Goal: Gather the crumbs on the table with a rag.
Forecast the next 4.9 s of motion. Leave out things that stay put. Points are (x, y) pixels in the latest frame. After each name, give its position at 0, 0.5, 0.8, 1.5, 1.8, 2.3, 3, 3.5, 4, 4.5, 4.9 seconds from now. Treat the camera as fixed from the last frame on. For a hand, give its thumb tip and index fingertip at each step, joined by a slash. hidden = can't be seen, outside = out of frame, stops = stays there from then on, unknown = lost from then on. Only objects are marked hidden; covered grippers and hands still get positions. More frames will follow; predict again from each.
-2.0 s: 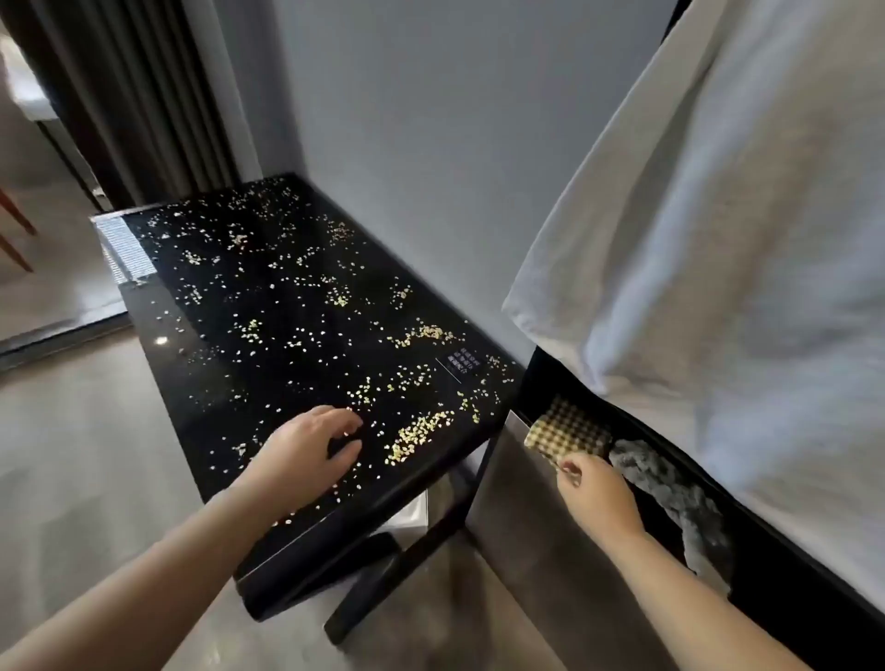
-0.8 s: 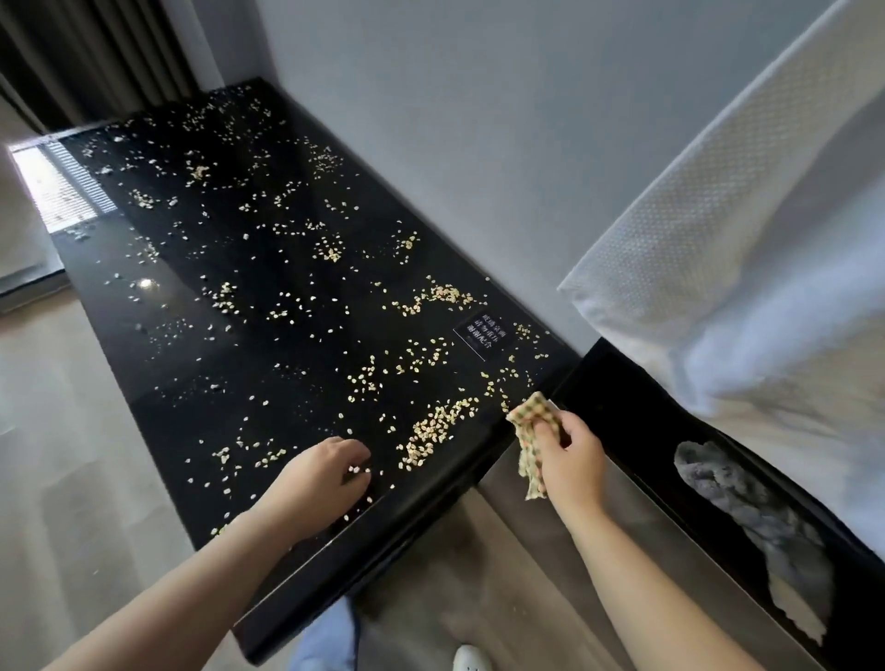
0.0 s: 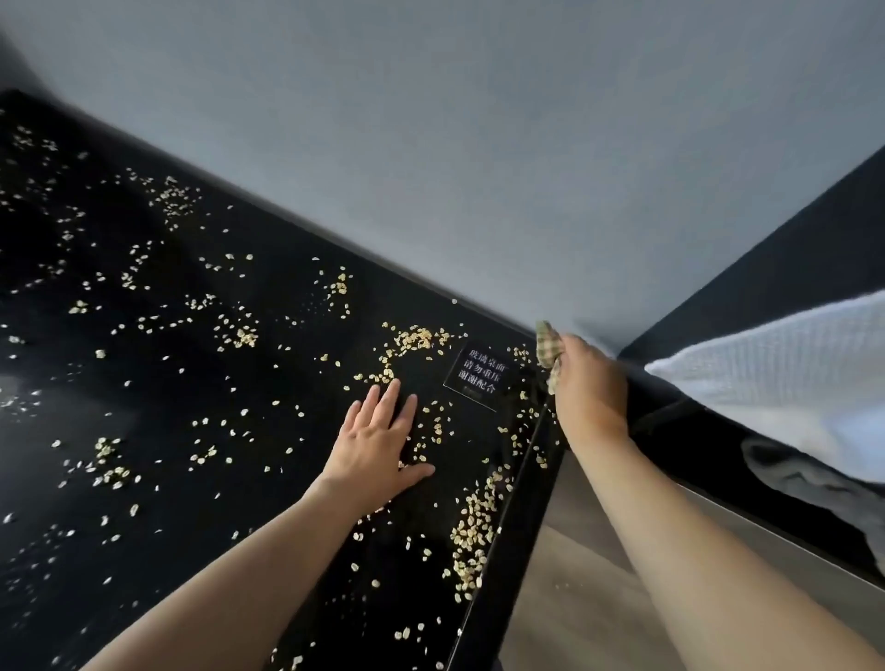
yellow checkered rag: (549, 351) (518, 390) (535, 386) (500, 413) (525, 361) (499, 435) (532, 407) (493, 410) (551, 450) (515, 468) (526, 458)
oat flake crumbs: (477, 523) (478, 516) (478, 509) (479, 508) (479, 506) (478, 511) (481, 504) (479, 511) stops
left hand: (435, 458)/(412, 384) (436, 473)/(406, 391) stops
right hand: (575, 356)/(567, 347) (527, 407)/(526, 394) (548, 385)/(542, 376) (513, 418)/(500, 407) (539, 361)/(528, 345) (514, 429)/(494, 426) (548, 393)/(536, 382) (511, 417)/(494, 403) (558, 460)/(561, 439) (533, 454)/(528, 430) (523, 474)/(527, 452)

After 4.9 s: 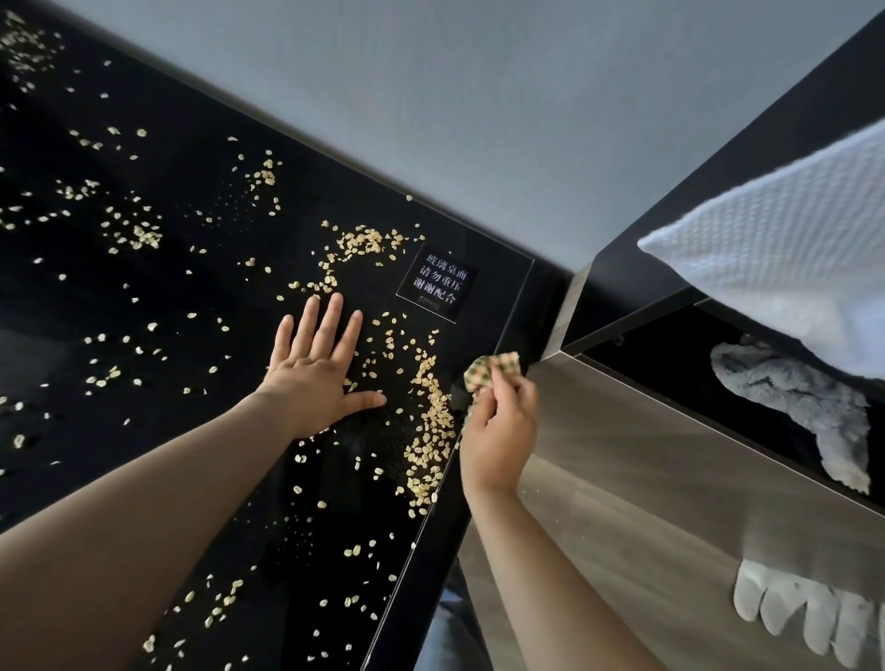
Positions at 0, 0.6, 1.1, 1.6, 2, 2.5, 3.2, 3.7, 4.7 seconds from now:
yellow checkered rag: (488, 372) (473, 391) (468, 415) (391, 471) (413, 481) (424, 516) (422, 582) (347, 623) outside
oat flake crumbs: (430, 432) (424, 438) (379, 451) (351, 474) (357, 461) (339, 478) (332, 484) (318, 507) (325, 488)
left hand: (388, 393)/(355, 308) (330, 475)/(278, 375) (323, 494)/(265, 383) (325, 495)/(267, 386) (316, 501)/(264, 391) (283, 590)/(215, 481) (270, 601)/(212, 484) (224, 615)/(197, 494) outside/(115, 545)
right hand: (484, 389)/(489, 366) (472, 408)/(473, 382) (485, 404)/(483, 377) (407, 460)/(402, 424) (409, 508)/(412, 471) (440, 512)/(433, 478) (441, 575)/(445, 538) (373, 616)/(381, 572) outside/(347, 652)

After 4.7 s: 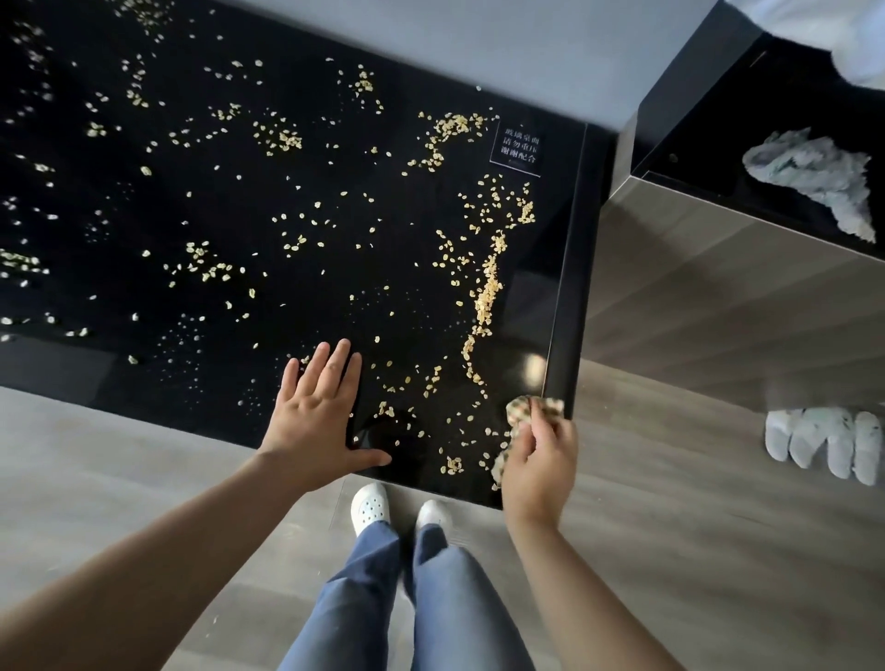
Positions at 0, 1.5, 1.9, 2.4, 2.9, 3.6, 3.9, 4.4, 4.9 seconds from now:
yellow checkered rag: (523, 419) (443, 450) (417, 415) (462, 382) (510, 355) (522, 301) (446, 285) (520, 262) (502, 240)
oat flake crumbs: (485, 293) (482, 301) (478, 294) (481, 297) (483, 287) (471, 294) (430, 295) (414, 316) (411, 313)
left hand: (395, 449)/(353, 343) (346, 402)/(332, 324) (320, 391)/(316, 310) (323, 382)/(321, 304) (325, 382)/(314, 324) (330, 370)/(314, 326) (332, 350)/(314, 323) (364, 287)/(345, 241) (351, 289)/(338, 260)
right hand: (523, 428)/(527, 404) (472, 438)/(472, 420) (415, 424)/(429, 398) (473, 388)/(478, 375) (526, 345)/(535, 335) (536, 291)/(541, 284) (452, 286)/(454, 279) (535, 252)/(539, 248) (521, 224)/(527, 217)

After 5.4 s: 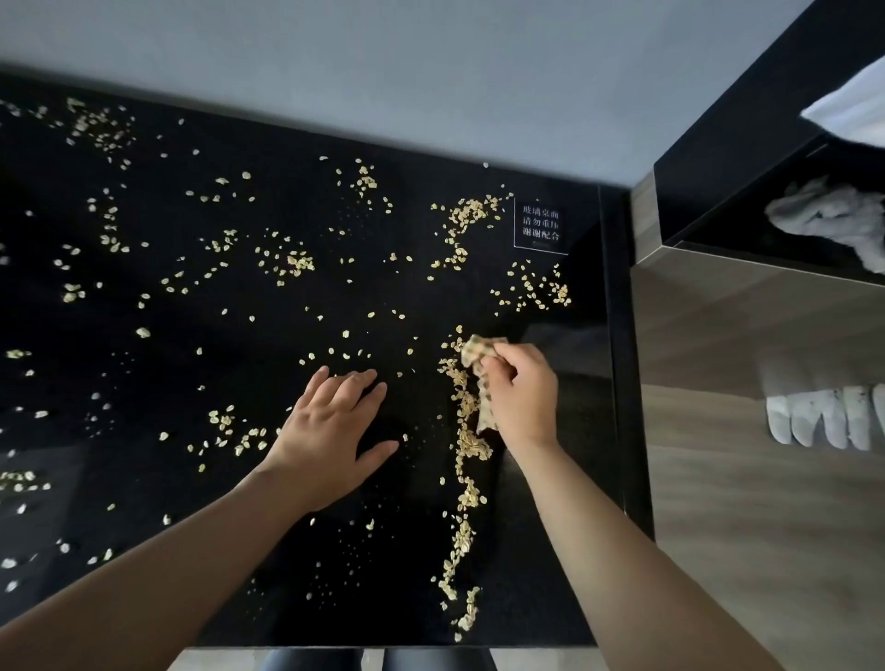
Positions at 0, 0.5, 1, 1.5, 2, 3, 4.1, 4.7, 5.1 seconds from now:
yellow checkered rag: (481, 367) (584, 294) (513, 318) (474, 273) (537, 229) (482, 178) (477, 169) (493, 208) (420, 266)
oat flake crumbs: (467, 440) (465, 445) (470, 427) (466, 413) (459, 411) (452, 385) (455, 387) (456, 377) (461, 391)
left hand: (393, 446)/(372, 399) (388, 383)/(373, 367) (406, 320)/(378, 272) (413, 319)/(378, 286) (408, 315)/(377, 290) (412, 314)/(384, 286) (412, 320)/(387, 290) (398, 344)/(369, 306) (382, 359)/(354, 316)
right hand: (492, 360)/(489, 344) (603, 278)/(606, 271) (526, 299)/(522, 287) (487, 272)/(483, 265) (553, 224)/(551, 225) (497, 168)/(493, 175) (491, 159)/(488, 168) (507, 192)/(502, 192) (431, 263)/(425, 257)

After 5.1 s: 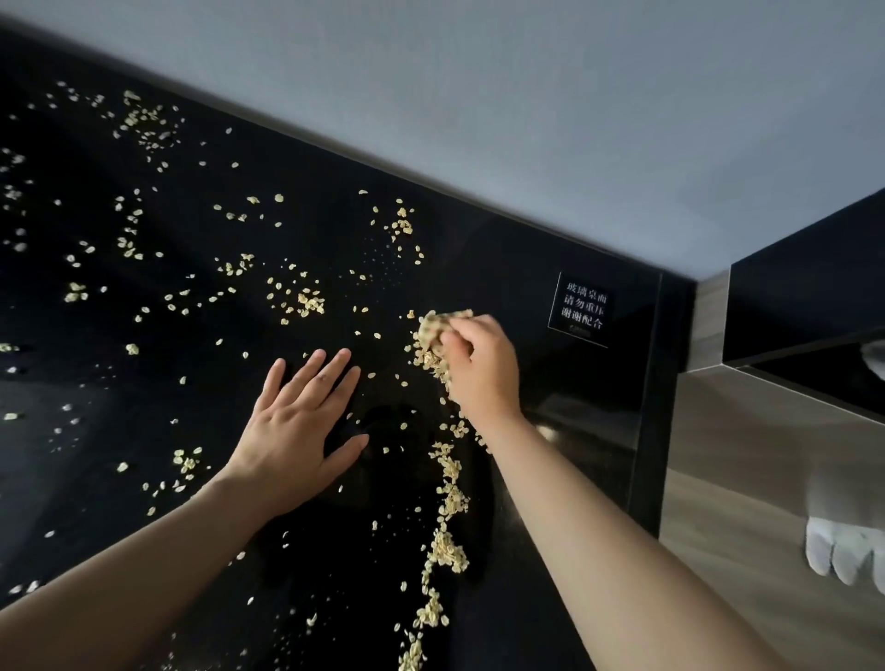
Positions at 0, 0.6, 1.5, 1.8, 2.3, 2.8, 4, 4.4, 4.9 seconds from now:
yellow checkered rag: (437, 332) (427, 393) (470, 437) (462, 454) (579, 336) (453, 401) (436, 503) (507, 506) (455, 550)
oat flake crumbs: (449, 484) (442, 505) (411, 507) (411, 508) (414, 495) (408, 490) (402, 482) (388, 496) (376, 521)
left hand: (368, 433)/(353, 372) (366, 439)/(352, 373) (346, 452)/(349, 371) (332, 501)/(336, 408) (358, 460)/(345, 369) (355, 463)/(341, 386) (299, 590)/(299, 479) (285, 601)/(278, 494) (297, 619)/(279, 495)
right hand: (448, 333)/(445, 322) (440, 395)/(441, 380) (494, 420)/(493, 405) (475, 453)/(477, 433) (607, 321)/(607, 315) (463, 384)/(457, 377) (445, 512)/(448, 493) (521, 500)/(525, 485) (478, 534)/(474, 509)

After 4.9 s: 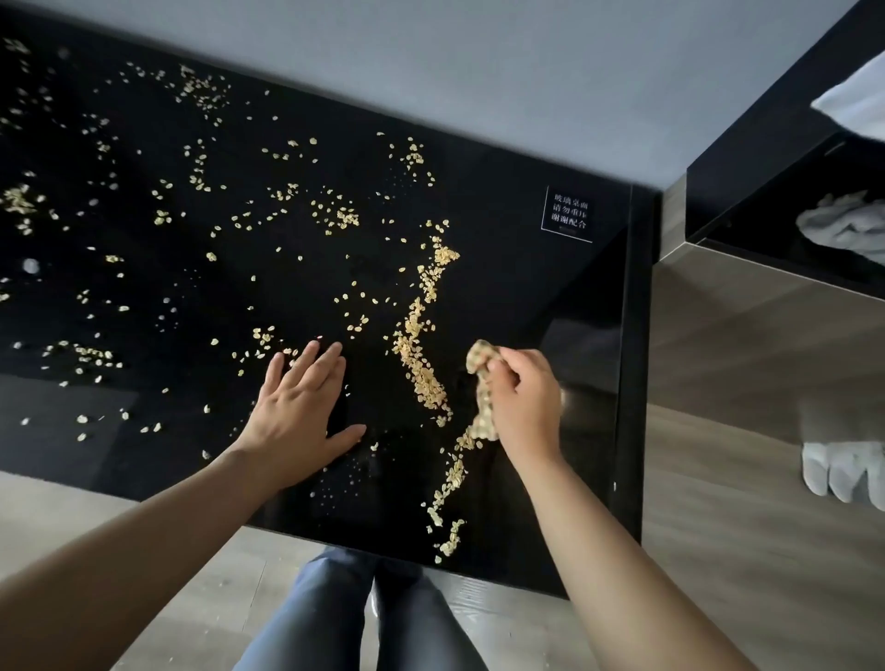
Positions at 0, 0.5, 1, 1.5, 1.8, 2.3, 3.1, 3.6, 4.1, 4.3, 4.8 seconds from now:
yellow checkered rag: (483, 379) (452, 393) (495, 475) (483, 483) (467, 510) (457, 472) (451, 420) (419, 392) (366, 373) (435, 323) (387, 325)
oat flake crumbs: (419, 362) (416, 359) (410, 363) (405, 373) (408, 371) (402, 372) (408, 371) (387, 364) (355, 385) (355, 375) (352, 373)
left hand: (368, 424)/(340, 355) (344, 469)/(319, 393) (324, 485)/(316, 400) (324, 486)/(314, 398) (319, 486)/(313, 400) (304, 486)/(306, 400) (298, 488)/(305, 402) (287, 484)/(305, 411) (299, 363)/(286, 321) (309, 331)/(286, 279) (312, 340)/(287, 288)
right hand: (500, 361)/(495, 349) (460, 398)/(461, 388) (510, 469)/(519, 457) (501, 478)/(507, 461) (471, 523)/(473, 509) (477, 467)/(487, 452) (468, 412)/(477, 401) (439, 383)/(444, 371) (382, 361)/(382, 349) (449, 310)/(449, 303) (402, 309)/(398, 302)

